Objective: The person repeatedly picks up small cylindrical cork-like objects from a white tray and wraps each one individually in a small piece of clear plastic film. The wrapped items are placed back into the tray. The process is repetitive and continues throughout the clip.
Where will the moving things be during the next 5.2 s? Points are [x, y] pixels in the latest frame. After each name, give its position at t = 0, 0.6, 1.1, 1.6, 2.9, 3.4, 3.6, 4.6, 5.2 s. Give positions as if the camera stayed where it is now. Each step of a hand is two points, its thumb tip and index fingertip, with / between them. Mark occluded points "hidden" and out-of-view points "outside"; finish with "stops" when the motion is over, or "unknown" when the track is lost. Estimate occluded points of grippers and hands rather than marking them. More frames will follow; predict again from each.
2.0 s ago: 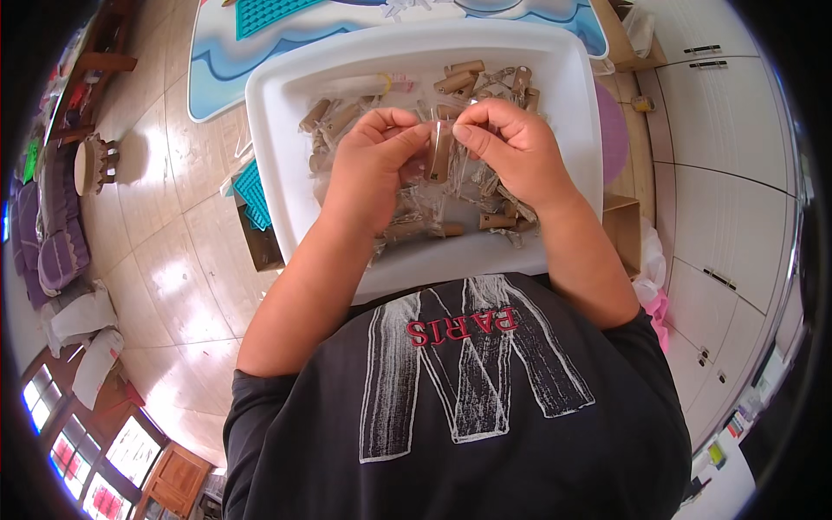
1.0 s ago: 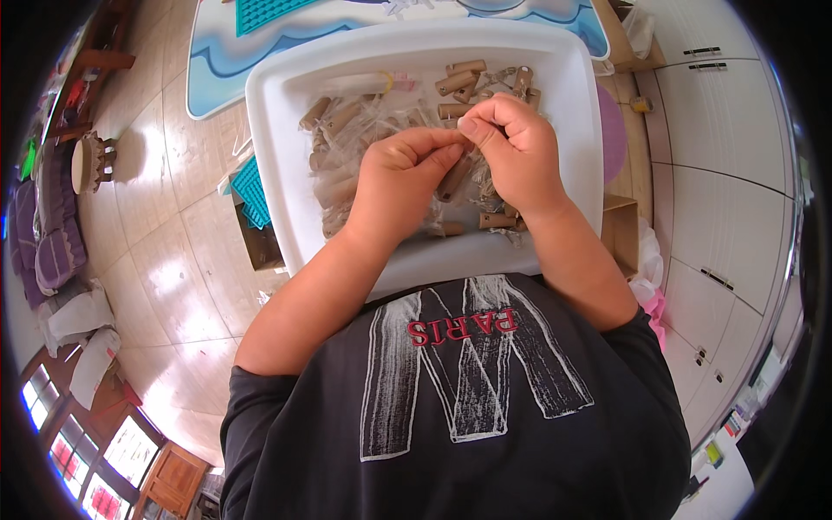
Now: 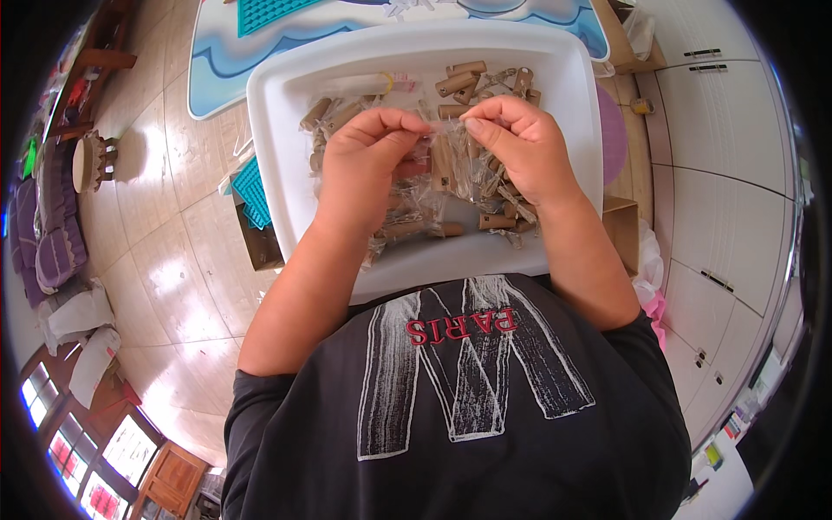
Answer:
tan cork with silver wire bundle: hidden hidden hidden hidden [469, 97] [496, 103] [467, 72] [470, 119] [464, 154]
left hand: [411, 127]/[418, 125] [411, 113]/[421, 115] [377, 109]/[374, 102] [463, 91]/[451, 81] [438, 93]/[446, 85] [471, 130]/[464, 108] [480, 119]/[472, 107] [436, 84]/[450, 73] [470, 118]/[486, 105]
right hand: [471, 124]/[463, 120] [461, 122]/[457, 127] [564, 72]/[535, 77] [558, 73]/[538, 74] [503, 83]/[488, 98] [540, 80]/[522, 86] [509, 90]/[491, 102] [505, 105]/[494, 97] [527, 87]/[514, 79]

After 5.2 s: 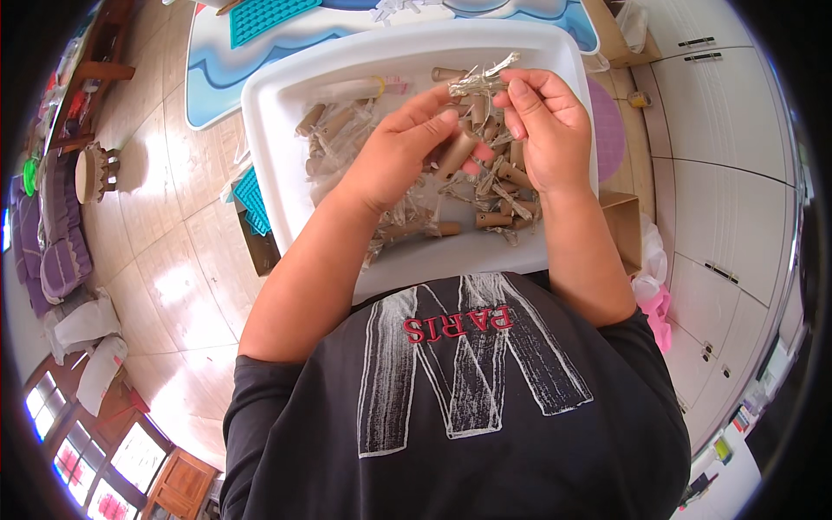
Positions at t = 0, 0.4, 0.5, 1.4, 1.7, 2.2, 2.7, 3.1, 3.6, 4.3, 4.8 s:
tan cork with silver wire bundle: [456, 153] [451, 168] [466, 104] [445, 115] [428, 173] [447, 109] [441, 113] [441, 118] [452, 123] [489, 113] [477, 123]
left hand: [460, 117]/[477, 104] [467, 122]/[488, 120] [468, 120]/[484, 123] [455, 118]/[464, 101] [445, 105]/[462, 96] [436, 92]/[442, 97] [412, 78]/[423, 93] [412, 78]/[428, 95] [407, 77]/[426, 95] [414, 93]/[402, 90] [411, 88]/[392, 85]
right hand: [516, 84]/[503, 76] [505, 88]/[491, 82] [505, 86]/[493, 83] [487, 103]/[474, 99] [493, 98]/[489, 88] [482, 111]/[483, 104] [477, 115]/[478, 109] [476, 115]/[477, 98] [454, 137]/[451, 97] [475, 128]/[486, 100] [470, 138]/[485, 115]

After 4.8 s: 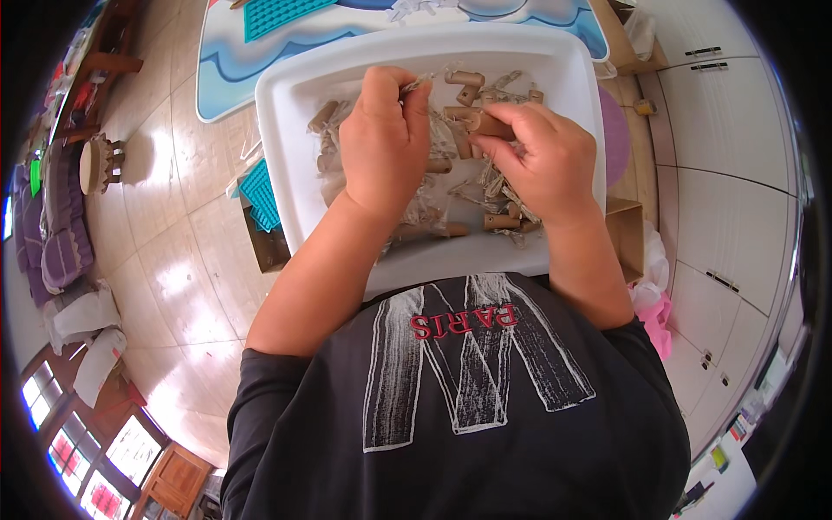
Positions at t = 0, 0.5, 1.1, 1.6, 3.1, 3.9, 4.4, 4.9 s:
tan cork with silver wire bundle: [489, 125] [464, 122] [460, 84] [487, 168] [458, 111] [487, 97] [482, 98] [490, 92]
rubber-banded bundle of clear bags: [371, 88] [371, 88] [371, 88] [371, 88] [371, 88] [371, 88] [388, 87] [382, 87]
left hand: [425, 88]/[407, 85] [432, 80]/[416, 84] [449, 84]/[426, 56] [499, 138]/[503, 144] [440, 100]/[451, 111] [348, 103]/[336, 87] [360, 90]/[335, 107] [343, 93]/[347, 81]
right hand: [481, 140]/[497, 117] [464, 134]/[474, 137] [545, 91]/[522, 101] [559, 81]/[537, 93] [489, 125]/[491, 118] [514, 99]/[505, 90] [511, 101]/[501, 89] [523, 97]/[505, 90]

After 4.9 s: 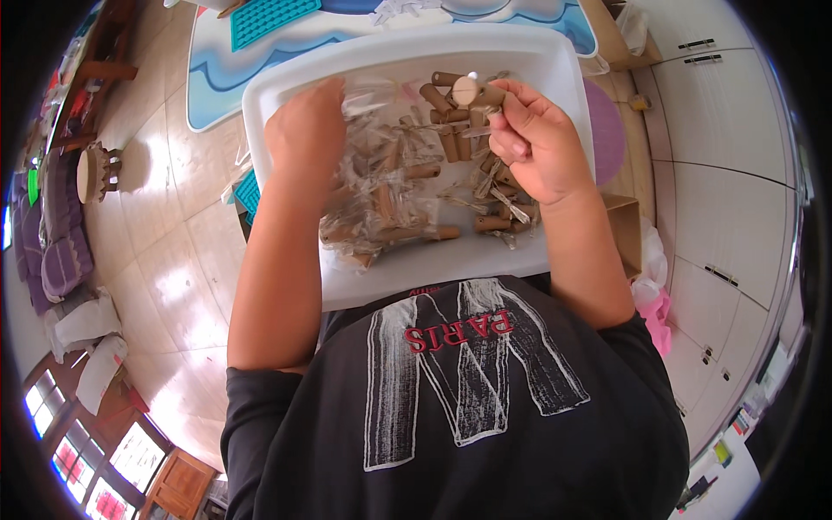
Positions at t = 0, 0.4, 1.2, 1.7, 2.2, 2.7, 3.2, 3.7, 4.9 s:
tan cork with silver wire bundle: [477, 94] [489, 87] [448, 118] [486, 87] [456, 110] [441, 146] [428, 157] [424, 167] [467, 179]
small clear plastic bag: [364, 99] [387, 112] [403, 130] [411, 139] [421, 126] [431, 156] [432, 147] [435, 146] [467, 173]
left hand: [332, 98]/[337, 86] [377, 101]/[371, 83] [453, 133]/[430, 110] [397, 120]/[399, 126] [416, 139]/[410, 135] [433, 157]/[438, 143] [434, 136]/[443, 123] [430, 129]/[434, 118] [455, 145]/[461, 135]
right hand: [511, 98]/[492, 91] [519, 98]/[491, 98] [486, 114]/[476, 127] [507, 97]/[509, 81] [477, 119]/[480, 99] [458, 138]/[453, 123] [462, 124]/[468, 105] [462, 118]/[458, 122] [509, 93]/[500, 99]

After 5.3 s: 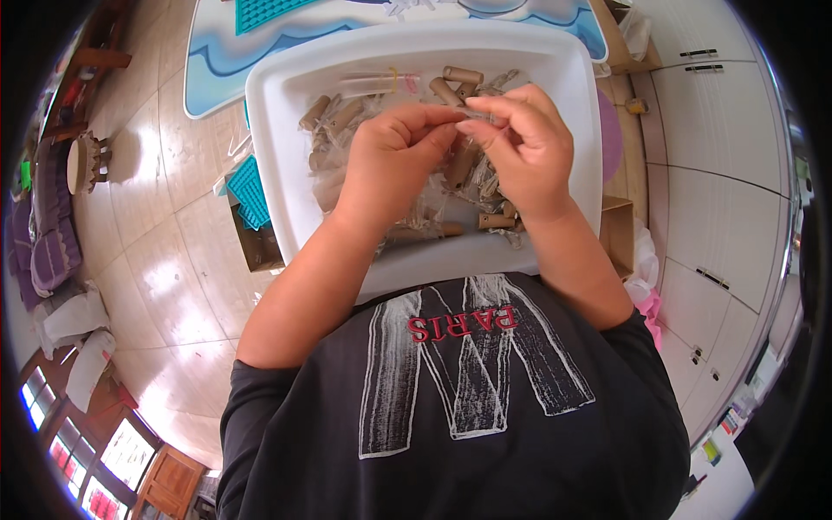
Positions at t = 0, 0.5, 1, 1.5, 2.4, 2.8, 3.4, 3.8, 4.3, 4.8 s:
tan cork with silver wire bundle: [460, 164] [457, 158] [442, 144] [449, 150] hidden hidden hidden hidden hidden hidden
tan cork with silver wire bundle: hidden hidden hidden hidden hidden hidden hidden hidden [526, 163] [523, 137]
small clear plastic bag: [460, 159] [455, 155] [441, 144] [449, 146] hidden hidden hidden hidden hidden hidden
left hand: [453, 129]/[458, 119] [438, 119]/[443, 114] [418, 106]/[420, 106] [425, 109]/[431, 103] [388, 101]/[388, 88] [468, 170]/[458, 168] [474, 143]/[466, 141] [518, 114]/[520, 109] [510, 173]/[523, 163] [511, 150]/[510, 132]
right hand: [473, 119]/[482, 109] [553, 78]/[536, 78] [497, 103]/[480, 109] [479, 115]/[471, 115] [588, 79]/[566, 98] [595, 81]/[574, 82] [586, 80]/[563, 74] [547, 85]/[526, 87] [570, 161]/[565, 177] [548, 175]/[557, 168]

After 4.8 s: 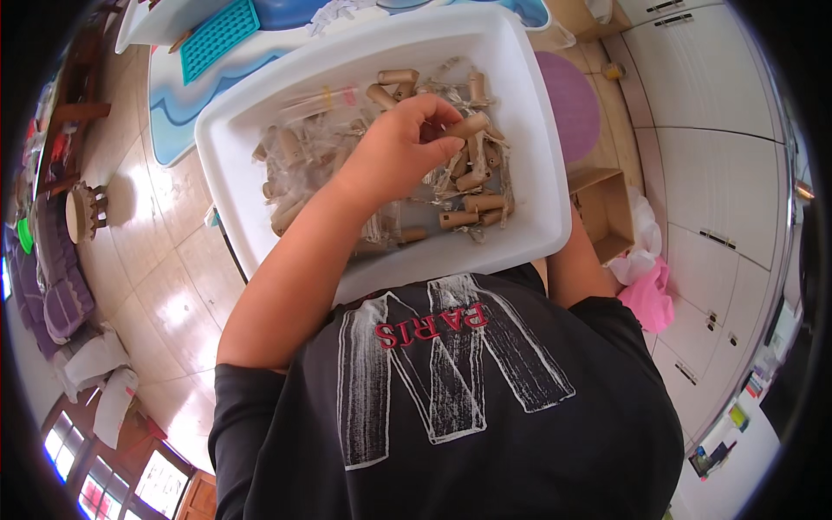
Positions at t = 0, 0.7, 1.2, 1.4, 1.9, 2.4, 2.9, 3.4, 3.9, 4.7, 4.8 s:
tan cork with silver wire bundle: [467, 127] [369, 108] [400, 100] [402, 103] [400, 106] [402, 102] [404, 98] [403, 98] [403, 92] [382, 152] [379, 148]
small clear plastic bag: hidden hidden hidden hidden hidden hidden [298, 133] [304, 154] [334, 148] [373, 175] [372, 173]
rubber-banded bundle of clear bags: [318, 103] [318, 103] [318, 103] [318, 103] [321, 104] [335, 105] [299, 123] [297, 116] stops
left hand: [456, 144]/[453, 125] [357, 123]/[365, 103] [270, 106]/[249, 109] [296, 116]/[265, 132] [308, 108]/[287, 117] [321, 104]/[306, 98] [270, 136]/[270, 135] [278, 161]/[276, 157] [302, 144]/[301, 150] [374, 163]/[387, 162] [369, 157]/[386, 156]
right hand: [524, 157]/[533, 148] [412, 123]/[400, 98] [411, 105]/[408, 79] stops

